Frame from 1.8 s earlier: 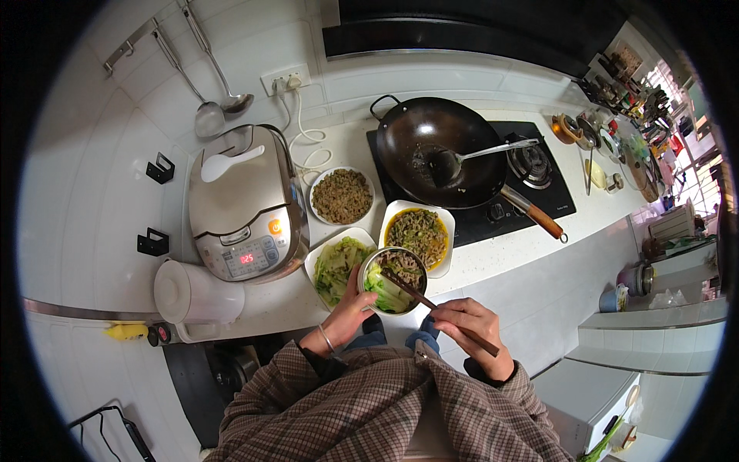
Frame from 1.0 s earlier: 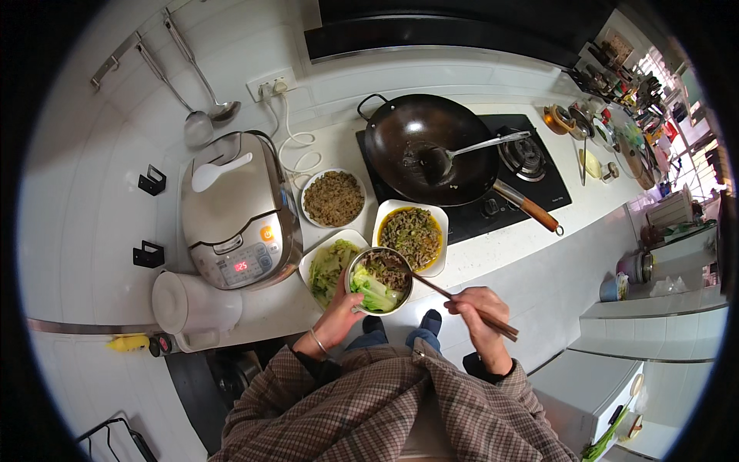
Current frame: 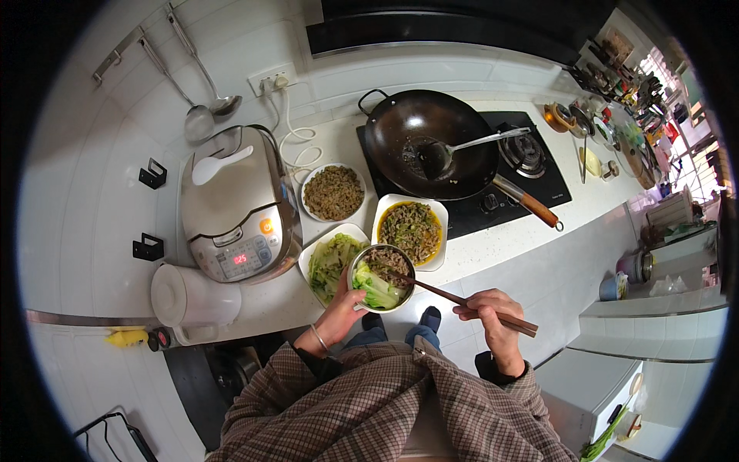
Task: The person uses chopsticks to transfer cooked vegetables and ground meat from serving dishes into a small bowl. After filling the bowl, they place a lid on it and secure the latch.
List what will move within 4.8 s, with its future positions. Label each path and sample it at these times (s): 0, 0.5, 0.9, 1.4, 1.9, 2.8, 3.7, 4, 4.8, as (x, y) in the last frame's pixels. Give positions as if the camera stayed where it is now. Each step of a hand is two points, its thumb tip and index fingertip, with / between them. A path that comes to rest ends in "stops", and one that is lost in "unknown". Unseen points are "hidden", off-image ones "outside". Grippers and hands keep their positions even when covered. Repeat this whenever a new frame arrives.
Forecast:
small steel bowl: (381, 278) (379, 280) (384, 281) (382, 279) (380, 277) (382, 275) (382, 277) (360, 279) (338, 282)
pair of brown wooden chopsticks: (462, 303) (476, 271) (436, 300) (465, 291) (462, 295) (444, 292) (435, 295) (481, 275) (452, 265)
left hand: (362, 294)/(357, 263) (361, 295)/(356, 266) (364, 295)/(358, 266) (362, 292)/(358, 265) (360, 293)/(358, 265) (363, 290)/(361, 261) (363, 292)/(360, 263) (337, 291)/(350, 283) (319, 295)/(330, 282)
right hand: (478, 306)/(467, 307) (485, 272)/(477, 270) (434, 313)/(434, 302) (478, 301)/(469, 295) (464, 296)/(459, 292) (449, 300)/(446, 294) (437, 304)/(436, 297) (489, 275)/(481, 275) (452, 266)/(446, 264)

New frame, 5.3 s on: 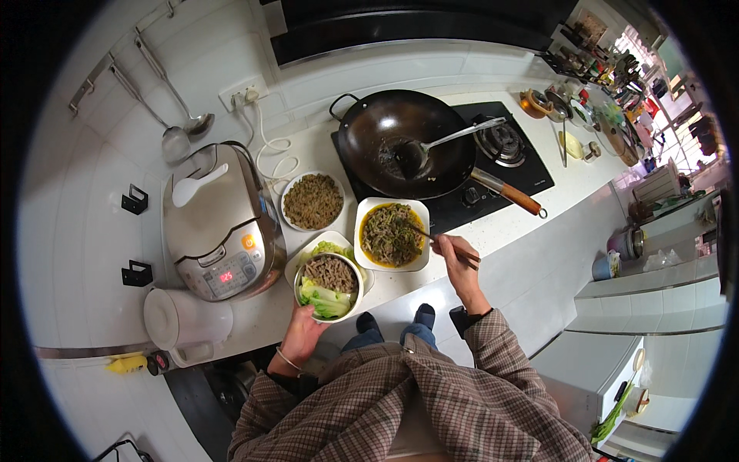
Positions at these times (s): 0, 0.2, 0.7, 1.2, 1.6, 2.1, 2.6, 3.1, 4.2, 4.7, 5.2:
small steel bowl: (328, 288) (329, 287) (329, 288) (330, 285) (332, 284) (346, 274) (367, 270) (365, 274) (360, 276) stops
pair of brown wooden chopsticks: (442, 243) (446, 249) (444, 226) (435, 224) (438, 236) (458, 249) (453, 279) (436, 284) (436, 296) (421, 297) (436, 287)
left hand: (310, 306)/(313, 285) (311, 306)/(313, 285) (311, 307)/(313, 286) (313, 303)/(316, 283) (314, 301)/(319, 282) (328, 293)/(326, 272) (347, 289)/(343, 260) (347, 294)/(343, 264) (343, 297)/(333, 261) (347, 301)/(340, 266) (342, 300)/(342, 273)
right hand: (443, 242)/(437, 243) (446, 244)/(441, 245) (438, 219)/(434, 222) (432, 217)/(427, 221) (436, 232)/(431, 233) (472, 246)/(458, 249) (454, 280)/(446, 276) (440, 289)/(434, 283) (445, 300)/(437, 298) (429, 294)/(419, 297) (449, 285)/(438, 287)

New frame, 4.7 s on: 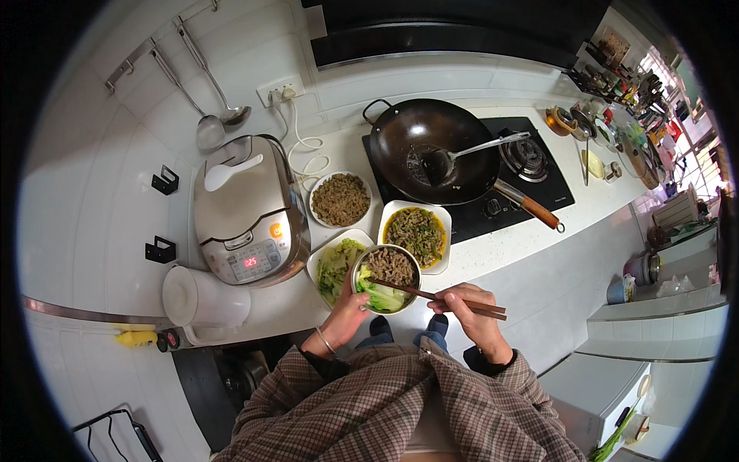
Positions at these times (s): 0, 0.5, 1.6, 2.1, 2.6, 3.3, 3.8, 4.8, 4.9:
small steel bowl: (387, 280) (381, 279) (301, 312) (305, 309) (326, 303) (332, 307) (335, 305) (298, 325) (295, 325)
pair of brown wooden chopsticks: (438, 298) (453, 289) (398, 276) (458, 267) (456, 247) (441, 229) (430, 223) (370, 216) (362, 225)
left hand: (366, 297)/(362, 264) (361, 296)/(363, 270) (286, 331)/(303, 314) (294, 328)/(311, 311) (307, 320)/(324, 305) (315, 325)/(328, 309) (321, 324)/(331, 306) (289, 342)/(289, 320) (287, 343)/(286, 322)
right hand: (446, 295)/(436, 298) (466, 288)/(455, 289) (397, 289)/(395, 282) (459, 274)/(458, 270) (472, 245)/(463, 245) (467, 234)/(459, 235) (466, 235)/(462, 239) (365, 216)/(365, 217) (353, 225)/(353, 224)

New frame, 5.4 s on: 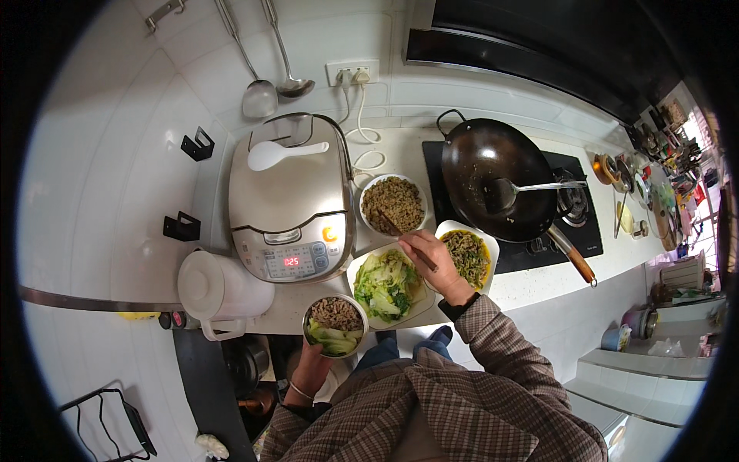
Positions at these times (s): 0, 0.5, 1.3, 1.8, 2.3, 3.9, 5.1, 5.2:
small steel bowl: (335, 326) (340, 325) (344, 324) (345, 321) (350, 319) (360, 316) stops
pair of brown wooden chopsticks: (409, 240) (406, 231) (409, 215) (421, 227) (411, 222) (432, 226) (555, 386) (552, 379)
left hand: (319, 342)/(323, 319) (329, 343)/(329, 320) (328, 342)/(330, 318) (328, 338)/(331, 314) (332, 335)/(335, 311) (343, 332)/(346, 306) stops
right hand: (402, 247)/(402, 240) (395, 228)/(396, 225) (403, 208)/(399, 210) (414, 226)/(412, 225) (404, 218)/(401, 219) (435, 217)/(428, 217) (591, 358)/(572, 370) (584, 334)/(564, 351)

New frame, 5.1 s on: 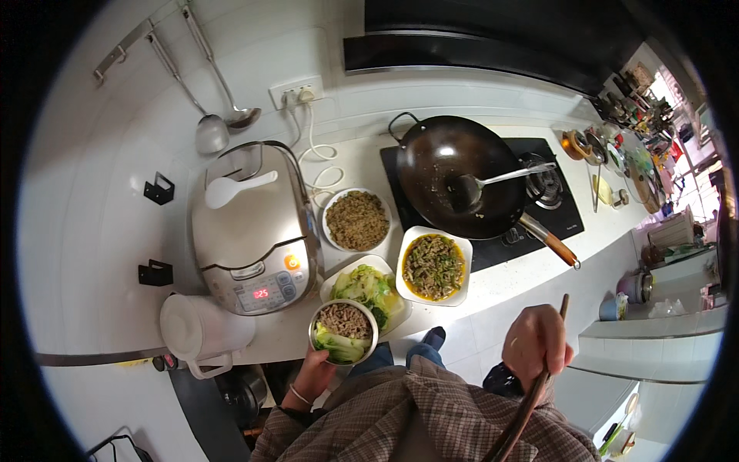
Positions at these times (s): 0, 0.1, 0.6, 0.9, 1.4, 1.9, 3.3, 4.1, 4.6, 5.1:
pair of brown wooden chopsticks: (535, 390) (532, 382) (410, 245) (374, 223) (403, 231) (402, 245) (415, 249) (414, 242) (405, 241) (393, 250)
right hand: (571, 358)/(552, 372) (562, 332)/(542, 351) (409, 239)/(403, 240) (369, 221)/(368, 219) (393, 232)/(392, 228) (390, 243)/(389, 239) (406, 247)/(404, 245) (410, 239)/(405, 242) (405, 243)/(403, 240) (386, 257)/(384, 249)

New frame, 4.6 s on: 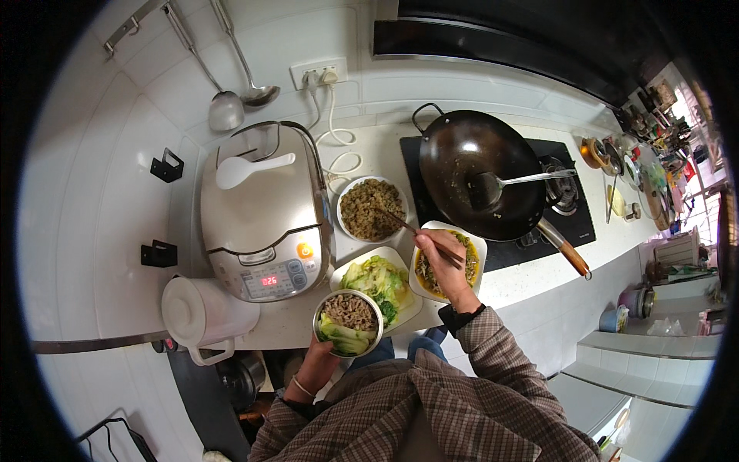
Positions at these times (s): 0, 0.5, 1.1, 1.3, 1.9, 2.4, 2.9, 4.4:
pair of brown wooden chopsticks: (421, 236) (409, 243) (403, 247) (412, 243) (397, 248) (417, 243) (434, 240) hidden
left hand: (331, 342)/(334, 315) (330, 343)/(333, 315) (328, 344)/(330, 318) (330, 345)/(330, 317) (329, 344)/(331, 316) (328, 343)/(332, 316) (328, 342)/(333, 314) (337, 337)/(350, 319)
right hand: (422, 238)/(419, 234) (401, 250)/(400, 242) (397, 254)/(396, 246) (408, 246)/(407, 241) (392, 252)/(392, 247) (413, 241)/(412, 239) (430, 236)/(428, 236) (568, 301)/(556, 312)

